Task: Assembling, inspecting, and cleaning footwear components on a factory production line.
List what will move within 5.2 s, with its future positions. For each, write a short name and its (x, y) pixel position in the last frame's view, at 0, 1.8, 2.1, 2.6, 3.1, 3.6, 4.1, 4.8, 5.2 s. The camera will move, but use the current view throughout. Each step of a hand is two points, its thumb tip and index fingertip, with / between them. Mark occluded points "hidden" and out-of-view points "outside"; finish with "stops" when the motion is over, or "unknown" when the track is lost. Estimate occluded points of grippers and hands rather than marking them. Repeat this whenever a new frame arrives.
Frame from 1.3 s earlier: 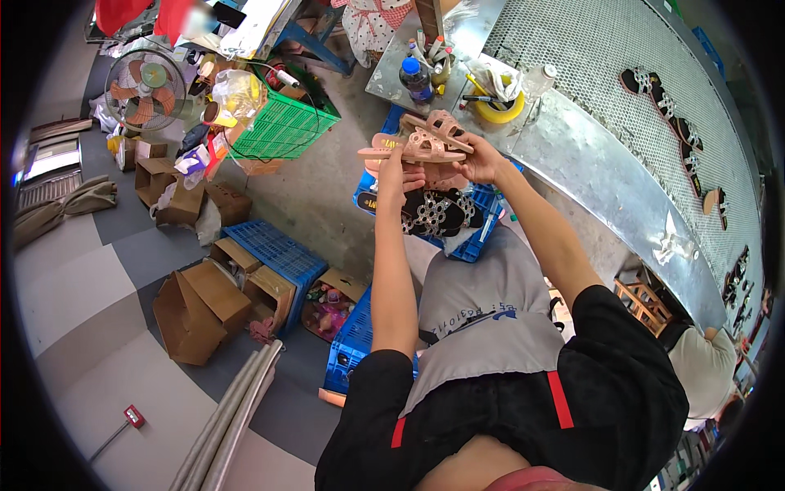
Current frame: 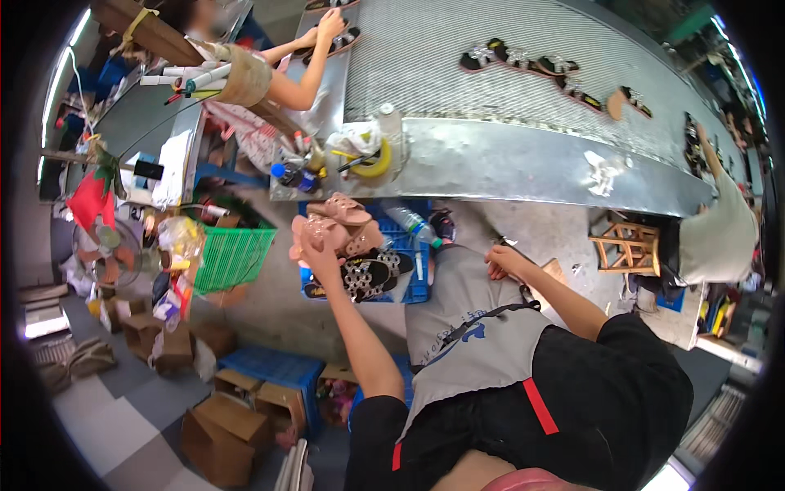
pair of pink sandals: (329, 223) (357, 213) stops
black rhinestone sandal: hidden outside outside (485, 161) (508, 157) (524, 183) (526, 177) (532, 175) (501, 153)
left hand: (324, 235)/(309, 231) (445, 234)/(444, 229) (479, 193)/(480, 194) (491, 160)/(482, 136) (513, 130)/(501, 108) (586, 145)/(573, 100) (603, 149)/(594, 101) (590, 152)/(575, 119) (513, 133)/(504, 106)
right hand: (487, 256)/(486, 263) (553, 87)/(553, 79) (532, 68)/(535, 65) (550, 73)/(554, 69) (565, 156)/(543, 147) (624, 168)/(613, 163) (630, 169)/(627, 162) (613, 183)/(614, 177) (605, 176)/(613, 165)

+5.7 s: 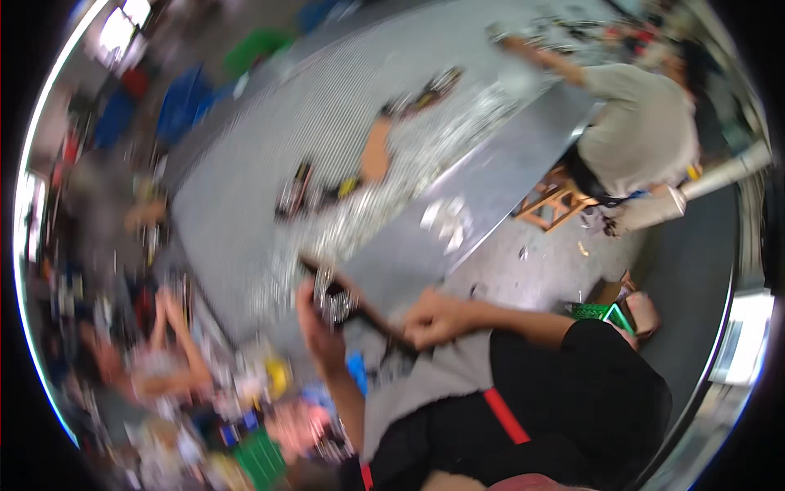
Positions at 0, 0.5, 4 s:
black rhinestone sandal: (353, 306) (359, 340) (354, 353)
left hand: (338, 304)/(319, 283) (306, 329)/(285, 317) (303, 357)/(284, 338)
right hand: (414, 340)/(423, 337) (409, 280)/(389, 297) (402, 403)/(408, 407)

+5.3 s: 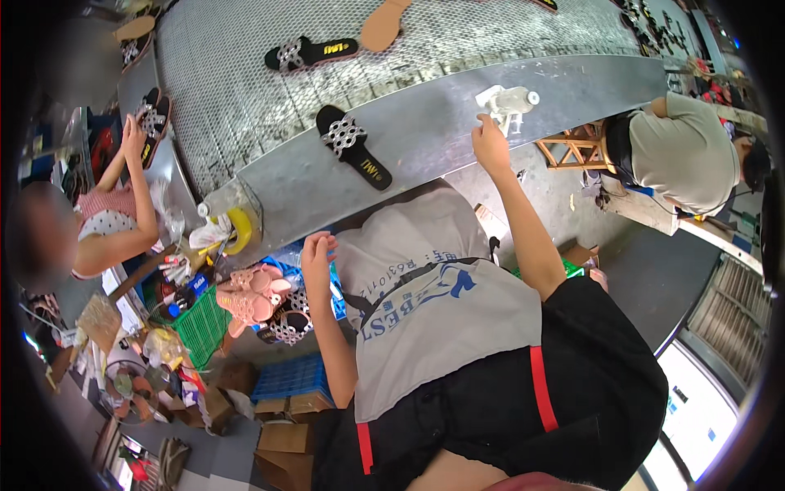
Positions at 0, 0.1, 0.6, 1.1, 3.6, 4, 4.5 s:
white cleaning cloth: (498, 106) (498, 106) (498, 106) (506, 112) (340, 222) (362, 241) (383, 244)
small clear plastic bottle: (518, 99) (518, 99) (533, 88) (559, 98) (569, 105) stops
left hand: (323, 238)/(328, 235) (331, 219)/(335, 215) (474, 116)/(470, 109) (503, 114)/(492, 107) (350, 205)/(349, 197) (358, 201)/(357, 190) (366, 201)/(361, 189)
right hand: (475, 129)/(480, 118) (480, 133)/(486, 125) (501, 106)/(520, 91) (531, 111)/(549, 106) unknown

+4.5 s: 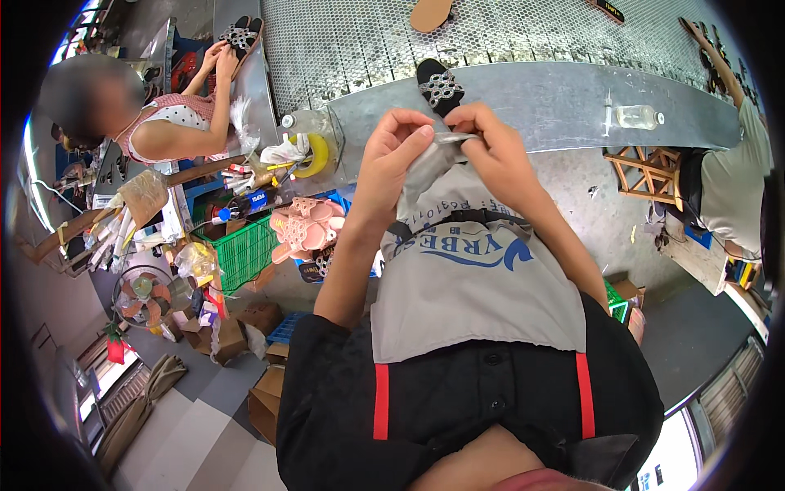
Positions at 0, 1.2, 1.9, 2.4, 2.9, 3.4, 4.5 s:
white cleaning cloth: (432, 162) (597, 193) (656, 141) (651, 187) (644, 193) (663, 181) (641, 174)
small clear plastic bottle: (638, 117) (638, 117) (632, 121) (650, 165) (649, 172) (650, 158) (662, 122)
left hand: (426, 127)/(424, 118) (599, 178)/(610, 167) (627, 140)/(633, 117) (641, 181)/(632, 156) (634, 184)/(630, 159) (633, 163)/(644, 148) (583, 96)/(580, 84)
right hand: (467, 143)/(453, 125) (603, 156)/(596, 153) (652, 143)/(656, 133) (648, 182)/(649, 175) (642, 189)/(642, 183) (659, 179)/(660, 173) (637, 178)/(631, 174)

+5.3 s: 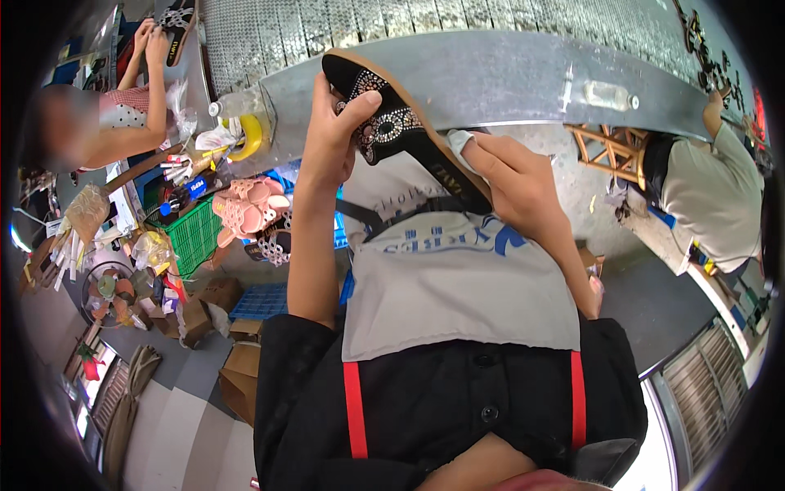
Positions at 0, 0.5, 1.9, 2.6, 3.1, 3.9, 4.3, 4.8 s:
black rhinestone sandal: (405, 133) (399, 152) hidden (431, 82) (406, 100) (299, 119) (302, 103) (330, 56)
white cleaning cloth: (461, 142) (438, 162) hidden hidden hidden (347, 135) (357, 129) (400, 95)
right hand: (481, 166)/(468, 142) (477, 198)/(447, 175) (396, 198)/(388, 154) (435, 182)/(436, 145) (438, 183)/(425, 145) (392, 165)/(348, 143) (405, 153)/(358, 129) (441, 115)/(404, 97)

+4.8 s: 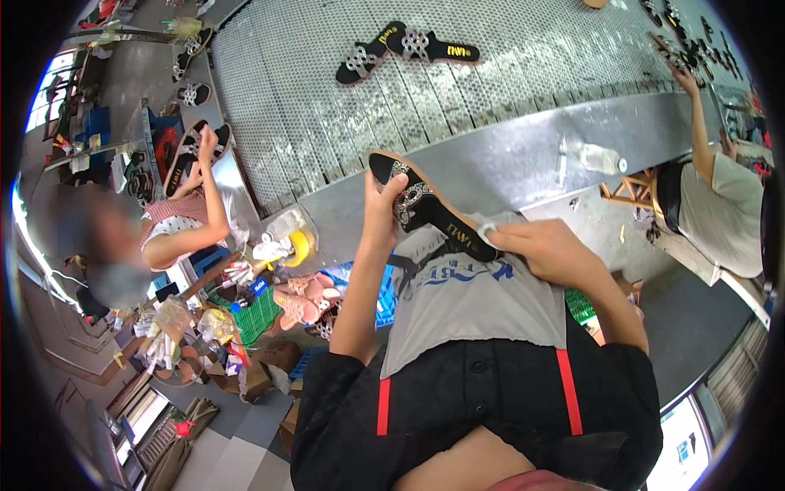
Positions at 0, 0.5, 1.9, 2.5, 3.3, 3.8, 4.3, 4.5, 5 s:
black rhinestone sandal: (432, 207) (343, 37) (328, 77) stops
black rhinestone sandal: (434, 48) (434, 48) (462, 226) (478, 239) (456, 242) (443, 254) (459, 205) (456, 195) (439, 162)
white cleaning cloth: (488, 233) (499, 188) (517, 247) (534, 287) (506, 289) (531, 290) (523, 267) (510, 263) (504, 178)
left hand: (403, 175)/(394, 160) (324, 25)/(298, 41) (466, 270)/(444, 236) (490, 286)/(463, 286) (464, 273)/(403, 215) (377, 250)/(392, 197) (421, 194)/(408, 176) (418, 163)/(406, 158) (405, 113)/(399, 130)
right hand: (521, 249)/(493, 237) (522, 180)/(503, 173) (505, 274)/(505, 219) (510, 318)/(522, 258) (489, 328)/(495, 270) (511, 285)/(493, 253) (515, 228)/(494, 237) (511, 227)/(495, 242) (491, 188)/(484, 182)

